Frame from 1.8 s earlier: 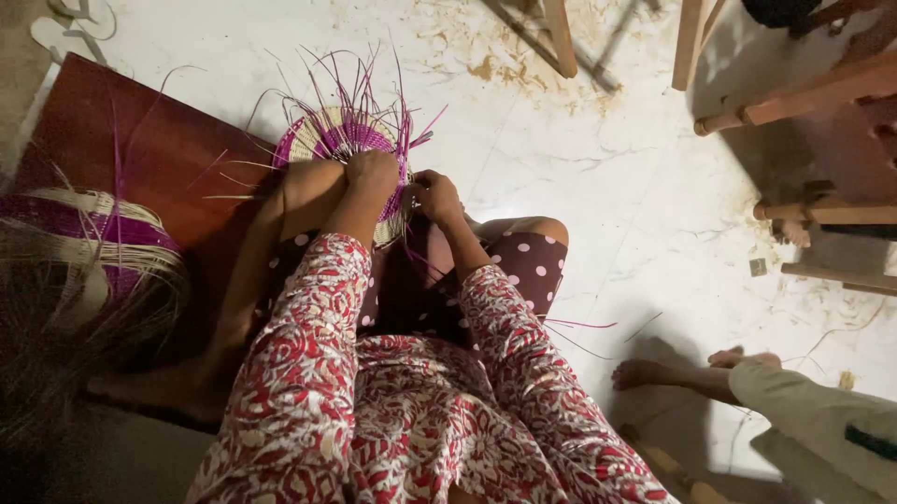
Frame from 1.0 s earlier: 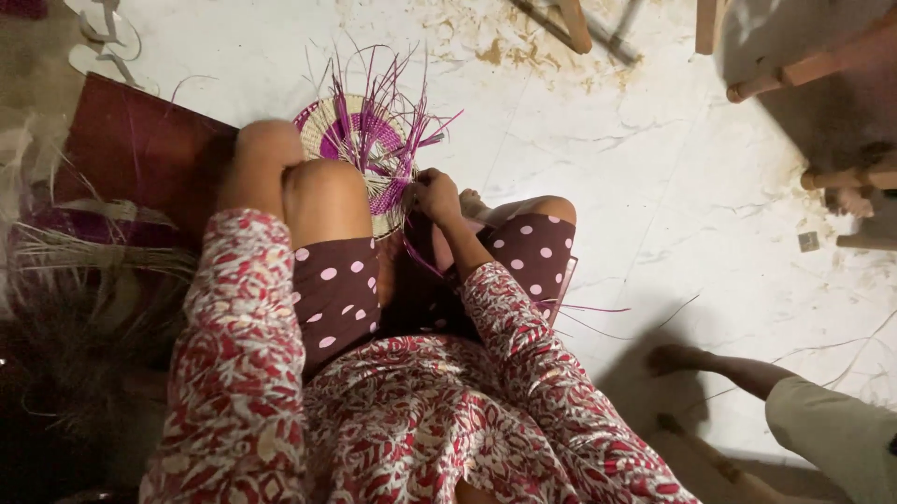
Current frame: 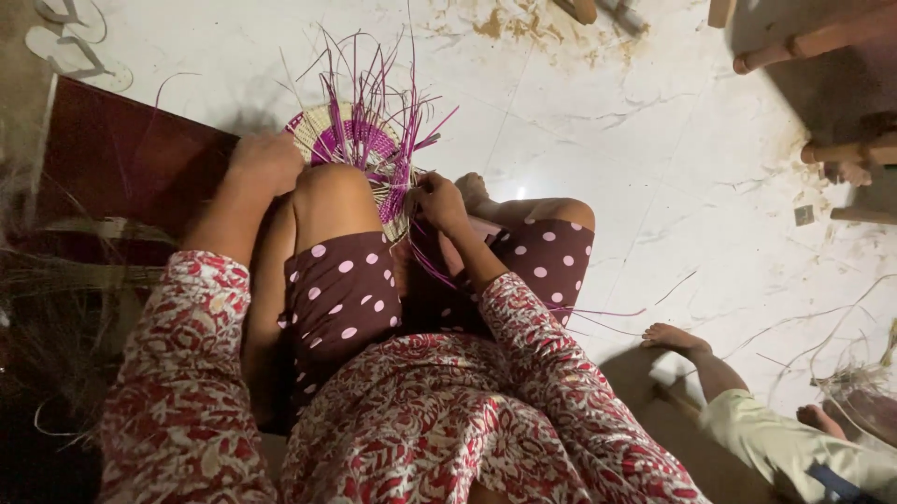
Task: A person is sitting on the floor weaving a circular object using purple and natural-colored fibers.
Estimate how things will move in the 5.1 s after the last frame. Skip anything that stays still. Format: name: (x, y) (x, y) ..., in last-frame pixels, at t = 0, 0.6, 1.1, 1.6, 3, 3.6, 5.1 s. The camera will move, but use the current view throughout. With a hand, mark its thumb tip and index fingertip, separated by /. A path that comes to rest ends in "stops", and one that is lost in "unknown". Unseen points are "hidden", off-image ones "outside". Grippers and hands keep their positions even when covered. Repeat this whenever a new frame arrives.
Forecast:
left hand: (292, 168)/(286, 168) (398, 177)/(392, 170) (392, 175)/(385, 167) (393, 176)/(383, 168) (389, 171)/(390, 181) (325, 188)/(326, 186) (307, 189)/(304, 189)
right hand: (410, 192)/(414, 185) (410, 190)/(414, 182) (412, 192)/(414, 184) (412, 194)/(413, 183) (418, 199)/(421, 191) (423, 198)/(427, 189) (422, 206)/(423, 196)

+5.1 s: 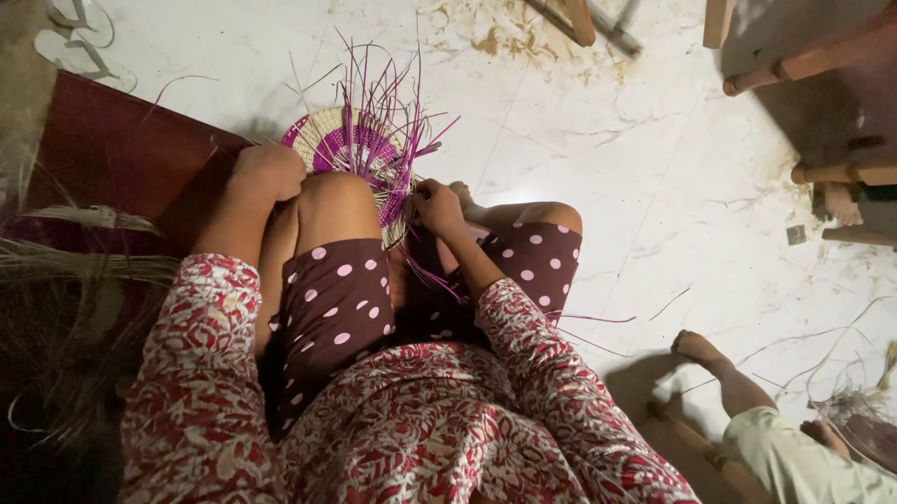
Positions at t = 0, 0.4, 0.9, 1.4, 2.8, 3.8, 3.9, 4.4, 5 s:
left hand: (296, 181)/(294, 182) (358, 167)/(357, 163) (399, 181)/(387, 173) (384, 175)/(385, 180) (384, 191)/(382, 180) (392, 191)/(383, 159) (387, 185)/(382, 179) (396, 183)/(389, 156) (390, 185)/(384, 180)
right hand: (410, 201)/(412, 192) (414, 202)/(415, 193) (393, 268)/(400, 197) (385, 228)/(395, 175) (403, 186)/(414, 186) (401, 176)/(414, 184) (399, 180)/(412, 189) (400, 198)/(406, 194) (403, 185)/(416, 193)

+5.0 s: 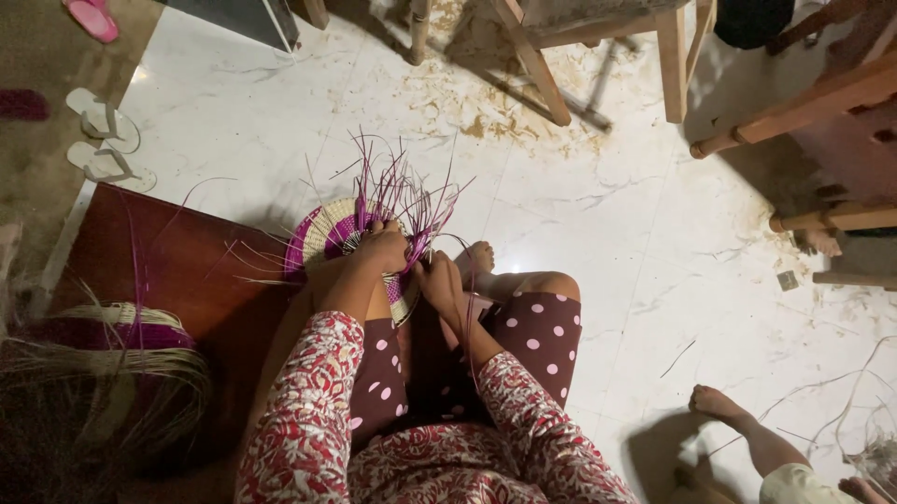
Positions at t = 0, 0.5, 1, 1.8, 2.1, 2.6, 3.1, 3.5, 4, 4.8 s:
left hand: (399, 262)/(393, 257) (398, 260)/(394, 254) (399, 260)/(394, 252) (407, 262)/(399, 240) (403, 261)/(394, 238) (397, 258)/(392, 246) (402, 260)/(400, 257) (405, 257)/(403, 253) (402, 257)/(402, 256) (393, 257)/(391, 254)
right hand: (411, 261)/(424, 267) (412, 262)/(421, 268) (416, 252)/(423, 254) (418, 255)/(427, 262) (410, 265)/(417, 265) (417, 238)/(421, 238) (425, 257)/(427, 261) (434, 254)/(431, 254) (421, 252)/(420, 244) (419, 249)/(420, 251)

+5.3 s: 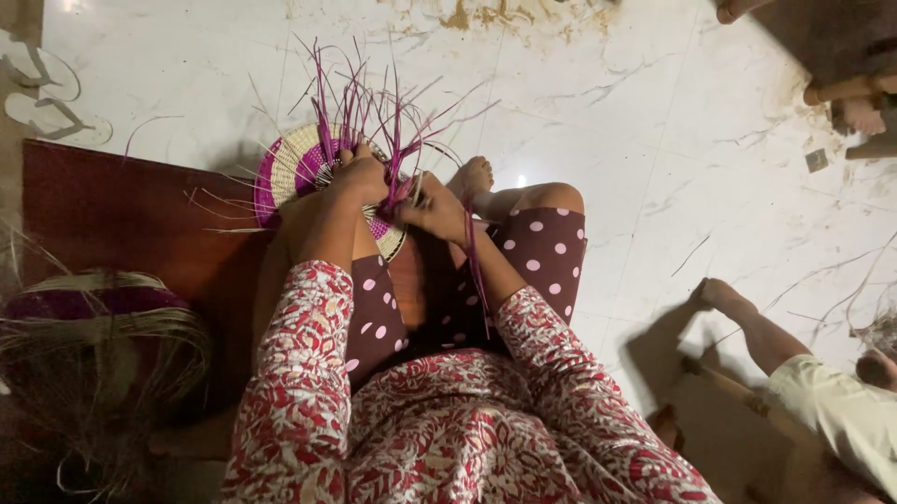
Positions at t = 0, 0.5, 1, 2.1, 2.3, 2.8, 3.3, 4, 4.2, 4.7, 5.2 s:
left hand: (372, 194)/(367, 188) (374, 190)/(366, 184) (383, 179)/(379, 178) (377, 182)/(377, 181) (379, 186)/(377, 183) (380, 184)/(378, 183) (378, 187)/(374, 182) (375, 190)/(372, 186) (378, 191)/(375, 188) (378, 185)/(375, 183) (382, 182)/(379, 180)
right hand: (381, 216)/(386, 198) (395, 183)/(397, 177) (400, 184)/(403, 178) (399, 179)/(406, 180) (398, 178)/(406, 181) (405, 185)/(410, 191) (405, 185)/(409, 193) (395, 200)/(399, 200) (404, 176)/(406, 173) (393, 174)/(403, 168) (406, 184)/(403, 184)

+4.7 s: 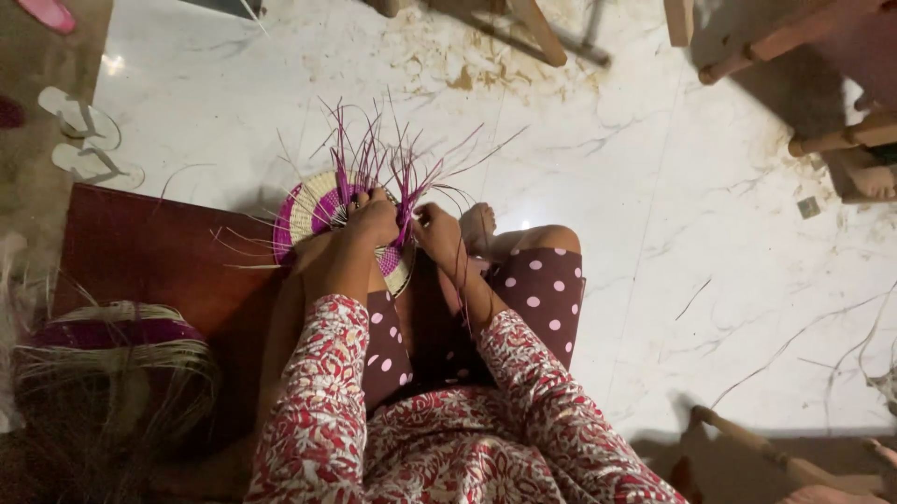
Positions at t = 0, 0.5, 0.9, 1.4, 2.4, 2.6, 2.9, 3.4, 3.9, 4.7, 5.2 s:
purple and cream circular weaving with loose strands: (343, 232) (346, 229) (348, 232) (348, 230) (351, 225) (354, 224) (366, 222) (354, 221) (347, 227) (355, 228) (356, 228)
left hand: (393, 226)/(389, 224) (396, 223)/(393, 222) (394, 222)/(391, 220) (401, 224)/(394, 220) (389, 151)/(387, 163) (379, 103)/(378, 109) (370, 59)/(337, 51) (359, 130)/(355, 133) (395, 204)/(397, 203) (411, 220)/(419, 221) (442, 187)/(448, 189)
right hand: (407, 216)/(415, 211) (418, 226)/(415, 225) (420, 207)/(421, 207) (424, 199)/(426, 208) (419, 308)/(421, 314) (437, 321)/(434, 327) (457, 335)/(448, 322) (428, 318)/(398, 329) (421, 267)/(424, 267) (425, 214)/(422, 225) (414, 224)/(413, 231)

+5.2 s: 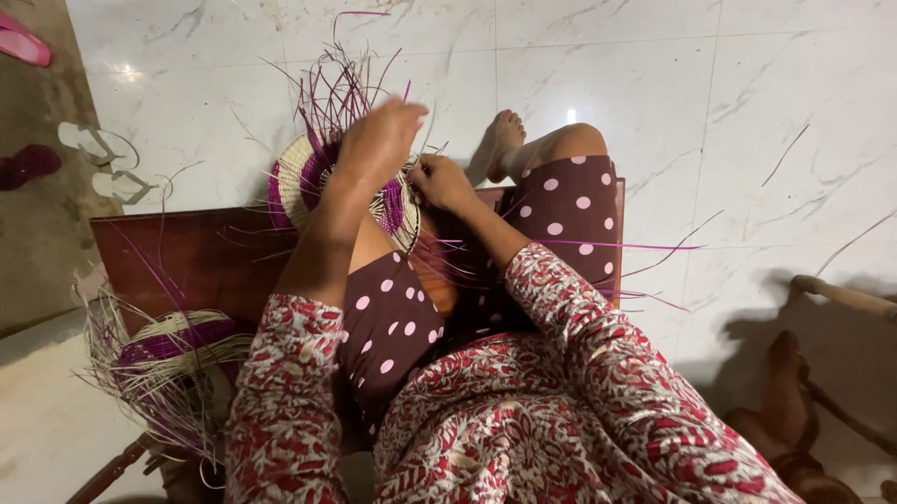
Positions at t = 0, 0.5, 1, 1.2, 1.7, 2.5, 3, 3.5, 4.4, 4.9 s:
left hand: (418, 125)/(428, 124) (398, 169)/(402, 171) (402, 174)/(390, 179) (406, 176)/(390, 176) (433, 131)/(446, 127) (398, 179)/(387, 177) (444, 126)/(449, 127) (403, 175)/(391, 176) (420, 173)/(389, 172) (342, 214)/(337, 225)

